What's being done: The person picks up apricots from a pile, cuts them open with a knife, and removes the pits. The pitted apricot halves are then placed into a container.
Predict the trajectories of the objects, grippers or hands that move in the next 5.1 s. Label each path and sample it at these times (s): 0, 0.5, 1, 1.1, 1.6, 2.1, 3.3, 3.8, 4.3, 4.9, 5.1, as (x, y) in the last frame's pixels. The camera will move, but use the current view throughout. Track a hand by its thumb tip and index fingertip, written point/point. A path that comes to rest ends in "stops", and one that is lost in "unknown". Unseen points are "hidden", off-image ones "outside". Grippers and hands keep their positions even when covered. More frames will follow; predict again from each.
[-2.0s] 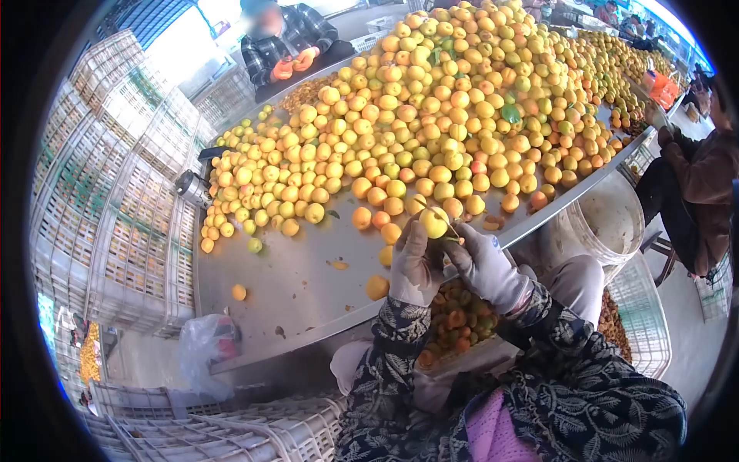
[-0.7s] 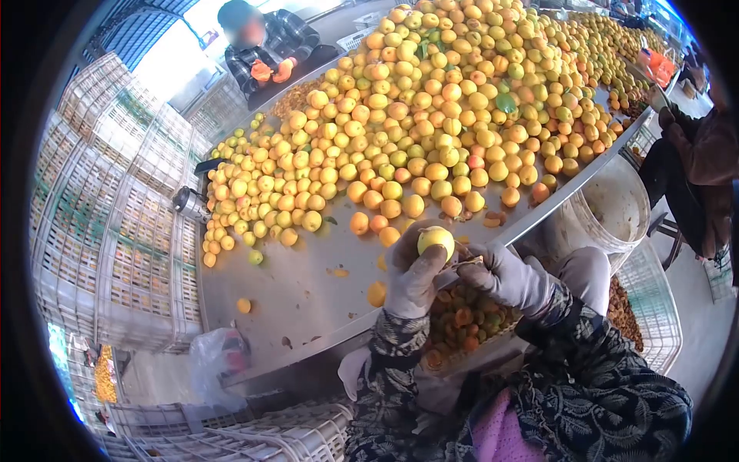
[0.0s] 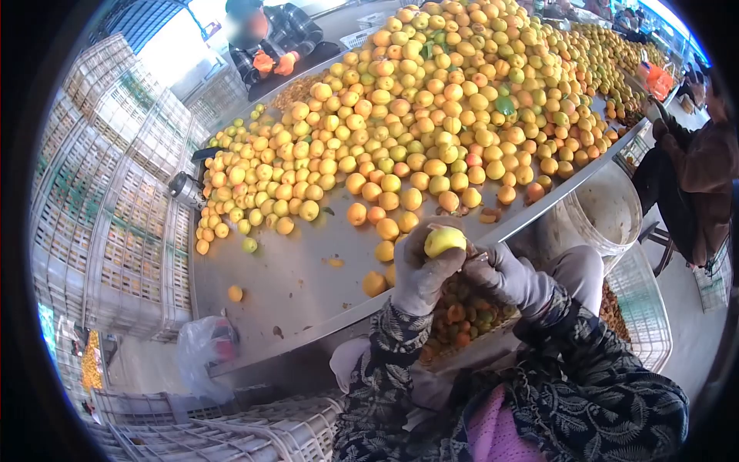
curved pitting knife: (473, 255) (479, 257) (473, 213) (470, 208) (415, 231) (443, 211) (445, 174) (377, 228) (468, 197) (458, 209) (457, 214)
yellow-green apricot: (445, 241) (450, 258) (463, 238) (461, 240) (452, 250) (444, 259) hidden hidden hidden hidden hidden
left hand: (457, 246)/(452, 226) (469, 282)/(468, 260) (466, 240)/(452, 217) (462, 234)/(455, 220) (443, 250)/(426, 230) (429, 239)/(450, 248) (438, 239)/(447, 237) (450, 244)/(443, 227) (432, 228)/(435, 224) (443, 228)/(443, 221) (447, 229)/(445, 222)
right hand: (469, 264)/(462, 278) (474, 269)/(468, 278) (459, 226)/(457, 210) (463, 214)/(458, 210) (423, 242)/(443, 232) (447, 222)/(442, 212) (424, 192)/(420, 188) (381, 251)/(380, 244) (457, 208)/(450, 205) (448, 225)/(438, 225) (446, 227)/(433, 229)

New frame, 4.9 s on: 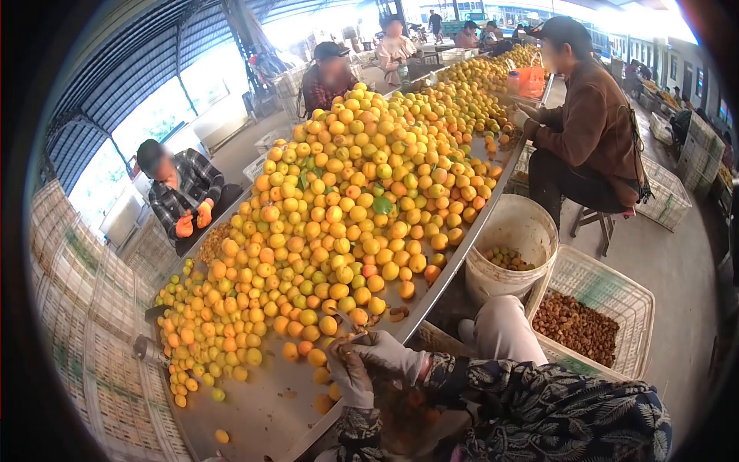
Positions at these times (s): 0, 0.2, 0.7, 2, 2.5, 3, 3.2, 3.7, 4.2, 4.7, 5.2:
curved pitting knife: (353, 330) (353, 335) hidden (346, 354) (340, 333) (337, 352) (336, 349) (332, 349) (343, 357) (349, 360) (355, 363)
orange apricot: (359, 316) (359, 316) (359, 316) (341, 349) (346, 348) (341, 348) (341, 349) (340, 345) (330, 343) (347, 343) (340, 346)
left hand: (347, 350)/(346, 344) (347, 351)/(345, 345) (319, 356)/(331, 351) (305, 358)/(314, 340) (319, 363)/(329, 346) (311, 365)/(325, 346) (312, 366)/(325, 349) (316, 355)/(327, 350) (301, 365)/(317, 343) (317, 364)/(333, 346) (320, 371)/(329, 348)
right hand: (348, 348)/(344, 347) (346, 351)/(341, 353) (352, 361)/(345, 356) (340, 371)/(333, 347) (348, 345)/(345, 347) (338, 361)/(342, 356) (336, 359)/(342, 354) (339, 356)/(346, 348) (348, 368)/(345, 355) (350, 370)/(344, 356) (355, 376)/(348, 362)

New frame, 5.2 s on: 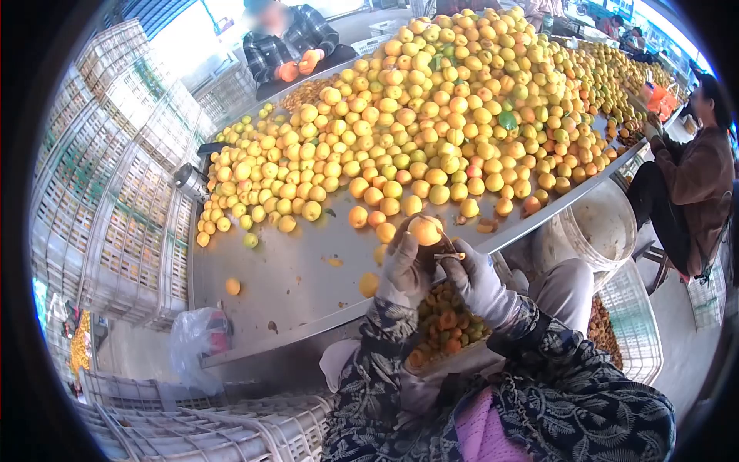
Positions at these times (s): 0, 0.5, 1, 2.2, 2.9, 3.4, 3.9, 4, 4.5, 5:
curved pitting knife: (450, 249) (453, 259) (464, 268) (481, 201) (442, 228) (498, 207) (485, 211) (483, 208) (478, 181) (438, 180)
orange apricot: (425, 230) (432, 242) (429, 255) (458, 241) (471, 255) (479, 263) (458, 250) (446, 249) (447, 268) (449, 277)
left hand: (421, 240)/(435, 220) (443, 255)/(445, 236) (445, 270)/(443, 246) (464, 247)/(446, 221) (428, 234)/(444, 231) (476, 259)/(473, 261) (469, 252)/(462, 240) (454, 245)/(450, 235) (460, 266)/(452, 238) (450, 260)/(442, 247)
right hand: (445, 264)/(442, 246) (447, 272)/(439, 262) (461, 280)/(449, 268) (470, 212)/(461, 216) (432, 236)/(449, 235) (478, 225)/(476, 236) (467, 217)/(463, 215) (465, 215)/(460, 215) (447, 190)/(453, 209) (415, 193)/(418, 204)

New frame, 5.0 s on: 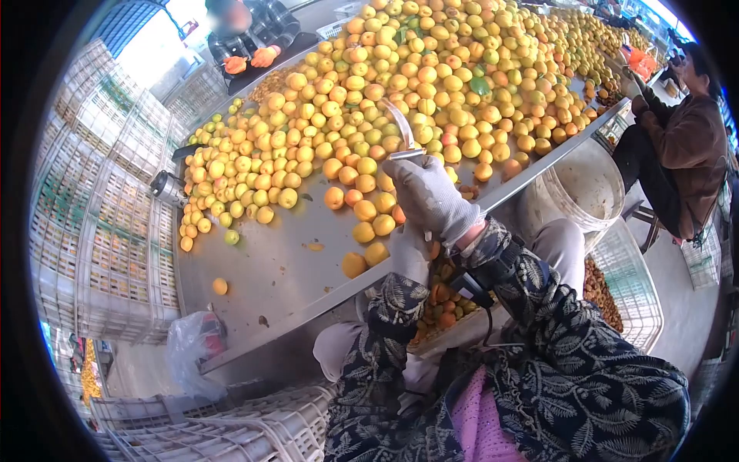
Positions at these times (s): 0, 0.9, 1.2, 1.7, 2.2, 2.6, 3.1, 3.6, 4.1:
curved pitting knife: (408, 148) (483, 152) (461, 165) (449, 162) (418, 159) (425, 186) (412, 193) (418, 191) (423, 204)
orange apricot: (433, 248) (402, 213) (404, 224) (435, 281) hidden hidden hidden hidden hidden
yellow apricot: (448, 174) (448, 174) (448, 174) (428, 184) (405, 196) (404, 203) (401, 209) (405, 209) (408, 210)
left hand: (432, 231)/(423, 218) (412, 199)/(417, 197) (392, 196)/(411, 202) (416, 211)/(434, 225) (399, 197)/(395, 181) (381, 193)/(407, 186) (382, 198)/(411, 191) (390, 199)/(409, 192) (406, 203)/(411, 205)
right hand: (385, 163)/(390, 175) (465, 157)/(468, 172) (449, 172)/(448, 174) (448, 173)/(456, 165) (422, 171)/(424, 197) (426, 198)/(425, 203) (413, 207)/(417, 204) (421, 208)/(419, 193) (427, 215)/(432, 197)

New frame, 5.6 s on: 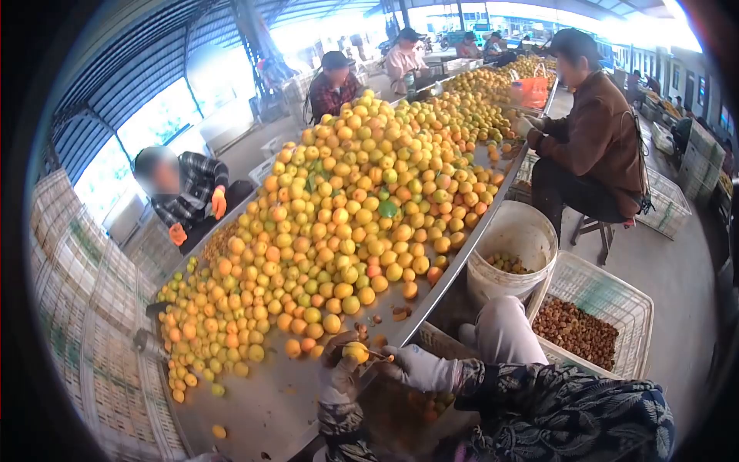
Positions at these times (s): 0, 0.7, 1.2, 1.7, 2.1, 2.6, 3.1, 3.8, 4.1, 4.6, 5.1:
curved pitting knife: (380, 356) (386, 351) (384, 363) (382, 356) (392, 363) (391, 314) (374, 322) (341, 363) (347, 347) (378, 314) (388, 298)
yellow apricot: (356, 352) (361, 348) (359, 367) (352, 353) (364, 373) (383, 343) (374, 348) (365, 363) (361, 370) (379, 345) (379, 354)
left hand: (352, 356)/(358, 339) (351, 349)/(360, 337) (361, 372)/(364, 351) (358, 359)/(353, 339) (370, 383)/(370, 363) (386, 345)/(379, 330) (369, 347)/(362, 336) (343, 359)/(356, 349) (347, 354)/(367, 358) (381, 347)/(378, 349) (379, 347)/(377, 344)
right hand: (383, 368)/(377, 359) (383, 364)/(377, 360) (387, 373)/(376, 364) (379, 364)/(377, 371) (393, 375)/(383, 377) (384, 324)/(379, 324) (373, 328)/(367, 329) (339, 366)/(352, 356) (345, 357)/(347, 350) (368, 339)/(364, 334) (372, 309)/(371, 312)

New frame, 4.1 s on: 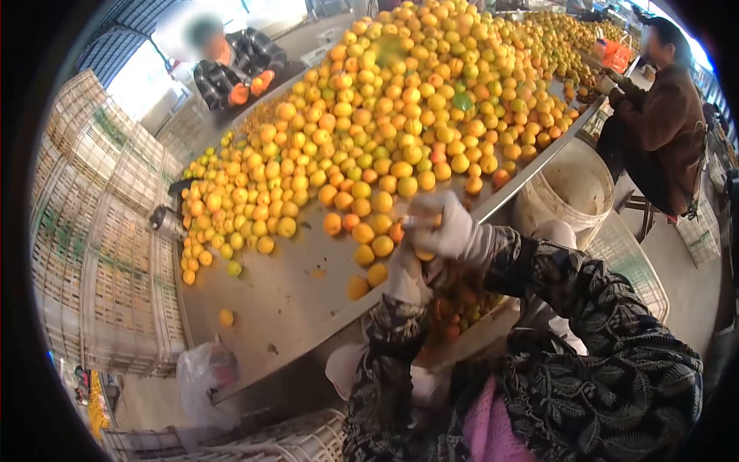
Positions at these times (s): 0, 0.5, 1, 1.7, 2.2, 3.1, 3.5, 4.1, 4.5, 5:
curved pitting knife: (416, 221) (457, 191) (470, 177) (435, 162) (437, 151) (440, 157) (470, 161) (466, 181) (401, 213) (389, 199)
yellow apricot: (425, 252) (451, 227) (445, 238) (436, 255) (425, 250) (420, 250) (408, 231) (411, 241) hidden hidden
left hand: (415, 229)/(433, 239) (454, 229)/(447, 232) (449, 230)/(444, 227) (446, 249)/(426, 227) (425, 235)/(431, 222) (432, 236)/(421, 223) (419, 228)/(420, 219) (385, 214)/(412, 218) (405, 253)/(414, 270) (382, 237)/(380, 225)
right hand: (411, 233)/(414, 224) (440, 217)/(436, 211) (450, 185)/(447, 189) (411, 179)/(414, 191) (412, 165)/(427, 182) (418, 171)/(425, 192) (448, 169)/(449, 181) (450, 191)/(449, 198) (400, 233)/(406, 221) (380, 217)/(387, 229)

